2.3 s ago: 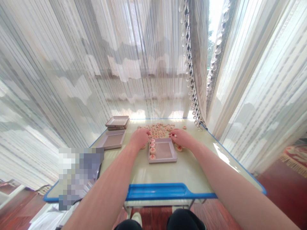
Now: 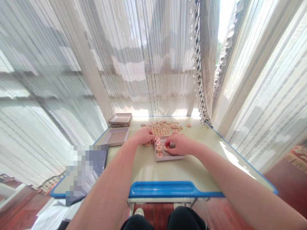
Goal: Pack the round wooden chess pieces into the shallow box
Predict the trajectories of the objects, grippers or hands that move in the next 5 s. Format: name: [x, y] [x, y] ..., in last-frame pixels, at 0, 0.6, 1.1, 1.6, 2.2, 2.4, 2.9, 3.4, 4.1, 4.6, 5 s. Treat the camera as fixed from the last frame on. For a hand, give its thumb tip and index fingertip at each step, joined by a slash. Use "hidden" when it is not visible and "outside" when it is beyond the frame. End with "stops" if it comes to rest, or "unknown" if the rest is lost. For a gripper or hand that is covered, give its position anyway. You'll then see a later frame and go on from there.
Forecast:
round wooden chess piece: [166, 149] [161, 152] [160, 154] stops
left hand: [153, 138]/[152, 142] [154, 139]/[154, 142] [154, 139]/[153, 142] [154, 139]/[153, 142] [154, 139]/[153, 142] [154, 139]/[153, 142] [154, 139]/[153, 142] [152, 132]/[154, 134] [152, 130]/[155, 129] [146, 133]/[150, 129] [146, 133]/[150, 129]
right hand: [168, 150]/[167, 150] [163, 157]/[159, 156] [165, 157]/[159, 158] [163, 156]/[161, 157] [165, 155]/[159, 152] [165, 156]/[160, 157] [168, 141]/[163, 141] [185, 133]/[185, 136] [182, 135]/[182, 135] [180, 135]/[182, 138] [179, 135]/[177, 135]

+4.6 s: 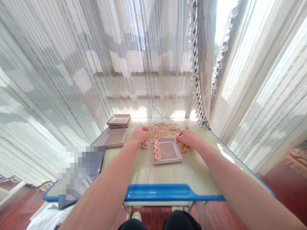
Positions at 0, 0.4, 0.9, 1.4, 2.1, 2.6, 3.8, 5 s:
left hand: [145, 134]/[149, 131] [144, 135]/[149, 130] [143, 121]/[145, 119] [143, 135]/[146, 133] [150, 133]/[150, 131] [160, 133]/[158, 129] [151, 140]/[153, 142] [152, 140]/[153, 142]
right hand: [178, 137]/[180, 140] [177, 137]/[175, 137] [179, 134]/[176, 133] [178, 136]/[176, 135] [171, 133]/[169, 131] [164, 139]/[161, 133] [162, 144]/[165, 144] [161, 143]/[164, 144]

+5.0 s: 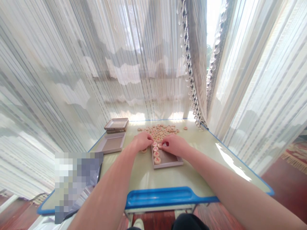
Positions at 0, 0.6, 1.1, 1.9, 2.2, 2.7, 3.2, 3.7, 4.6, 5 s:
round wooden chess piece: hidden hidden hidden hidden [173, 137] [169, 144] [171, 152] [171, 152] [168, 156] [168, 156]
left hand: [151, 143]/[152, 145] [152, 143]/[152, 145] [152, 143]/[153, 145] [154, 137]/[154, 139] [153, 137]/[154, 139] [153, 137]/[153, 139] [151, 137]/[152, 139] stops
right hand: [161, 146]/[163, 146] [164, 144]/[163, 145] [162, 147]/[163, 146] [172, 135]/[171, 135] [170, 136]/[171, 137] [169, 146]/[167, 145] [174, 155]/[173, 155] [173, 155]/[169, 153] [168, 157]/[174, 156] [170, 157]/[171, 156]

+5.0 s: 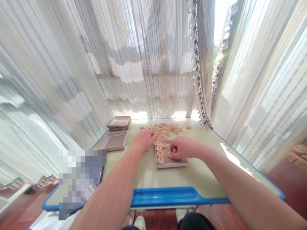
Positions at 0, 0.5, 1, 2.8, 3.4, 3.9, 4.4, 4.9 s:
round wooden chess piece: [171, 155] [170, 149] [164, 144] stops
round wooden chess piece: hidden hidden hidden hidden [174, 129] [171, 152] stops
left hand: [154, 135]/[153, 138] [154, 134]/[154, 138] [152, 136]/[157, 139] [150, 136]/[153, 132] [149, 137]/[152, 137] [149, 133]/[153, 131] [150, 135]/[155, 135] [151, 135]/[155, 135]
right hand: [173, 156]/[174, 154] [173, 150]/[171, 149] [167, 145]/[166, 144] [176, 134]/[173, 134] [175, 132]/[173, 130] [172, 150]/[169, 147] [172, 154]/[173, 150] [172, 156]/[170, 150]

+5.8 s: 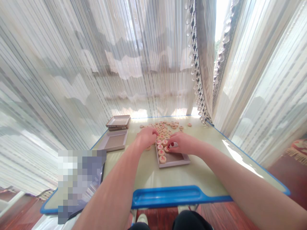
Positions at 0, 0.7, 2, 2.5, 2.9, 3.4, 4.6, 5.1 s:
left hand: [153, 137]/[158, 137] [154, 138]/[159, 139] [159, 143]/[160, 144] [159, 141]/[159, 142] [159, 141]/[159, 142] [158, 141]/[158, 142] [156, 140]/[156, 142] [153, 141]/[152, 145]
right hand: [168, 151]/[168, 149] [171, 146]/[168, 147] [169, 142]/[168, 143] [166, 144]/[166, 144] [167, 144]/[167, 144] [167, 143]/[167, 143] [173, 143]/[168, 144] [180, 133]/[177, 135]

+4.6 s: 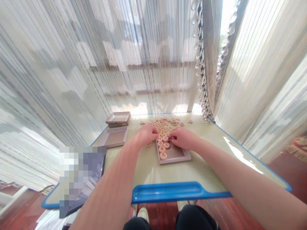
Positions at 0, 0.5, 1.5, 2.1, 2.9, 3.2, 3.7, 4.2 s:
round wooden chess piece: hidden hidden [182, 132] [181, 132] [177, 142] [176, 144] [170, 143] [166, 144]
left hand: [156, 136]/[157, 138] [153, 137]/[153, 141] [154, 130]/[159, 129] [150, 132]/[155, 129] [150, 132]/[155, 130] [150, 133]/[155, 130] [151, 133]/[156, 131] [153, 133]/[157, 134]
right hand: [173, 140]/[169, 141] [180, 129]/[178, 131] [183, 130]/[178, 132] [181, 134]/[179, 132] [176, 141]/[178, 140] [178, 146]/[175, 143] [172, 145]/[171, 142] [168, 145]/[168, 144]

